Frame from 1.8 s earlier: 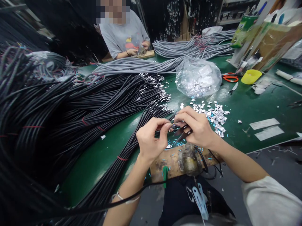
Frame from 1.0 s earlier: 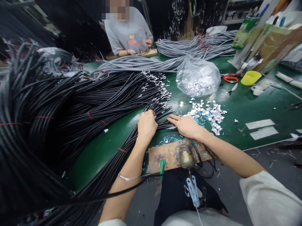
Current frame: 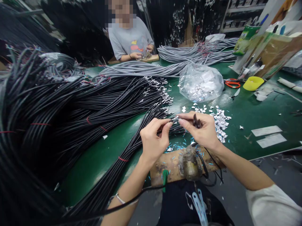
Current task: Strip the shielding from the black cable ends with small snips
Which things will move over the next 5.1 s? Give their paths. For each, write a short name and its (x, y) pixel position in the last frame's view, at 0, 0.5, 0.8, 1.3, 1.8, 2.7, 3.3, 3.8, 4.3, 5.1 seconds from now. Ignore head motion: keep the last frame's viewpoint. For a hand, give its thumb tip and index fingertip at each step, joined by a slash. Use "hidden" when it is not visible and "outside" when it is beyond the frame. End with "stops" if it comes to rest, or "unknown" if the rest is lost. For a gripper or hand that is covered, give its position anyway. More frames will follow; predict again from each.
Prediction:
small dark snips: (196, 122) (189, 126) (189, 126) (190, 128) (188, 135) (188, 119) (194, 120) (193, 123) (196, 119) (197, 118)
black cable: (169, 121) (167, 119) (167, 120) (167, 123) (170, 127) (172, 130) (170, 121) (171, 123) (171, 126) (170, 126)
left hand: (170, 124)/(172, 123) (168, 122)/(169, 121) (169, 122)/(170, 121) (167, 121)/(170, 131) (170, 127)/(171, 129) (174, 132)/(173, 134) (170, 123)/(171, 123) (173, 125)/(173, 126) stops
right hand: (179, 121)/(175, 118) (177, 121)/(170, 116) (176, 122)/(170, 117) (176, 124)/(171, 120) (186, 129)/(175, 129) (177, 134)/(177, 135) (178, 121)/(176, 120) (179, 120)/(177, 120) (178, 121)/(177, 123) (178, 119)/(184, 126)

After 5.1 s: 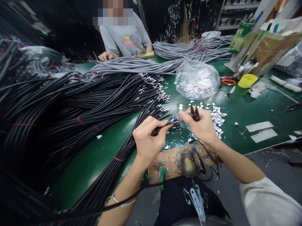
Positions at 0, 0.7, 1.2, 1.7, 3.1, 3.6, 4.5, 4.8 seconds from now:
small dark snips: (195, 115) (189, 115) (187, 123) (188, 124) (188, 124) (190, 125) (201, 115) (196, 117)
left hand: (170, 124)/(170, 125) (164, 123)/(164, 125) (165, 123)/(165, 125) (163, 124)/(164, 125) (164, 124)/(164, 124) (163, 121)/(167, 129) (173, 123)/(171, 138) (168, 123)/(170, 121)
right hand: (176, 116)/(181, 123) (178, 117)/(176, 110) (173, 123)/(167, 116) (173, 124)/(167, 121) (173, 123)/(168, 121) (174, 123)/(169, 121) (195, 110)/(192, 112) (179, 114)/(177, 116)

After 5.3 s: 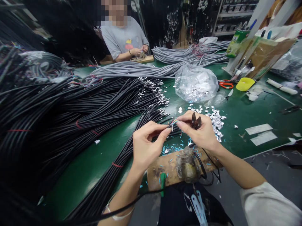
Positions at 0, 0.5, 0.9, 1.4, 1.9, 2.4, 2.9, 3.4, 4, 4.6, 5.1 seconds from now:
small dark snips: (196, 122) (191, 141) (191, 126) (194, 128) (191, 130) (188, 130) (189, 131) (189, 131) (188, 130) (191, 129) (185, 134)
black cable: (168, 126) (168, 125) (168, 127) (168, 129) (166, 129) (162, 126) (162, 128) (162, 128) (162, 127) (163, 126) (168, 128)
left hand: (169, 130)/(171, 129) (170, 128)/(170, 130) (170, 129)/(170, 129) (171, 131)/(168, 133) (166, 130)/(166, 133) (163, 129)/(160, 131) (163, 129)/(161, 133) (163, 128)/(161, 132) (162, 129)/(161, 133) (161, 127)/(165, 134) (167, 128)/(167, 134)
right hand: (177, 123)/(175, 123) (180, 130)/(174, 126) (174, 125)/(173, 126) (177, 128)/(174, 126) (173, 129)/(173, 132) (173, 129)/(165, 123) (173, 128)/(165, 125) (173, 128)/(166, 125) (172, 127)/(165, 127) (175, 126)/(169, 123) (178, 128)/(174, 129)

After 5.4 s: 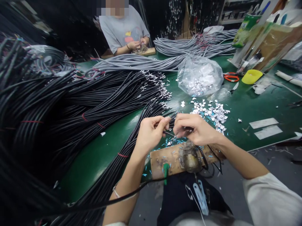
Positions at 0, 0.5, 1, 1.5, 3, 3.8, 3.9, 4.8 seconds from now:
small dark snips: (188, 130) (190, 121) (192, 118) (186, 130) (198, 119) (195, 118) (193, 119) (182, 116)
black cable: (169, 132) (173, 123) (170, 121) (170, 125) (172, 119) (171, 119) (172, 120) (167, 126)
left hand: (170, 119)/(167, 133) (175, 122)/(174, 127) (174, 121)/(168, 135) (173, 124)/(168, 136) (171, 120)/(168, 126) (172, 122)/(170, 124) (172, 121)/(170, 124) (168, 115)/(168, 116)
right hand: (182, 129)/(178, 134) (181, 121)/(180, 124) (178, 122)/(177, 121) (184, 130)/(177, 135) (185, 115)/(182, 111) (180, 119)/(176, 119) (178, 120)/(176, 120) (181, 116)/(172, 107)

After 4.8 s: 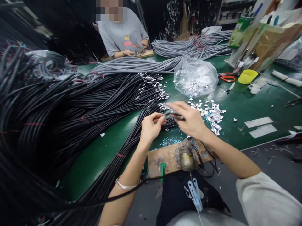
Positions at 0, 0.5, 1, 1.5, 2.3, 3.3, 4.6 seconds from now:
small dark snips: (177, 116) (181, 115) (186, 113) (181, 116) (182, 117) (181, 120) (184, 118)
black cable: hidden (152, 109) (160, 111) (164, 118) (164, 119) (162, 117) (164, 118)
left hand: (164, 116)/(165, 117) (153, 112)/(156, 107) (161, 116)/(163, 108) (167, 119)/(168, 117) (166, 119)/(166, 119) (163, 118)/(164, 119) (167, 120)/(168, 121)
right hand: (176, 116)/(167, 108) (176, 127)/(170, 125) (177, 112)/(172, 107) (169, 118)/(169, 116) (171, 118)/(169, 114) (168, 118)/(164, 115) (171, 119)/(167, 116)

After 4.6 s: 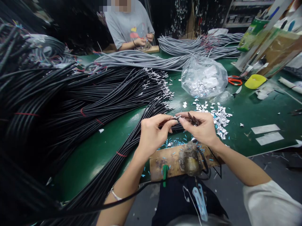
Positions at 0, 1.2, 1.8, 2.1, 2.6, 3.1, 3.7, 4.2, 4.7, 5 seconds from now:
small dark snips: (193, 120) (194, 118) (199, 120) (196, 116) (195, 117) (190, 125) (194, 120) (196, 117) (182, 140) (190, 117)
black cable: (172, 118) (173, 122) (176, 121) (174, 120) (170, 118) (167, 118) (171, 117) (177, 123) (173, 123) (174, 117)
left hand: (175, 120)/(176, 121) (177, 123)/(176, 124) (177, 123)/(176, 131) (175, 122)/(176, 128) (171, 119)/(171, 119) (167, 118)/(168, 121) (170, 118)/(173, 122) (184, 125)/(179, 128) (174, 123)/(174, 128) (174, 117)/(174, 119)
right hand: (180, 119)/(175, 116) (179, 118)/(178, 123) (178, 120)/(181, 122) (178, 117)/(176, 117) (181, 118)/(179, 110) (176, 123)/(170, 117) (178, 120)/(175, 114) (180, 118)/(178, 121) (177, 129)/(176, 131) (180, 114)/(182, 117)

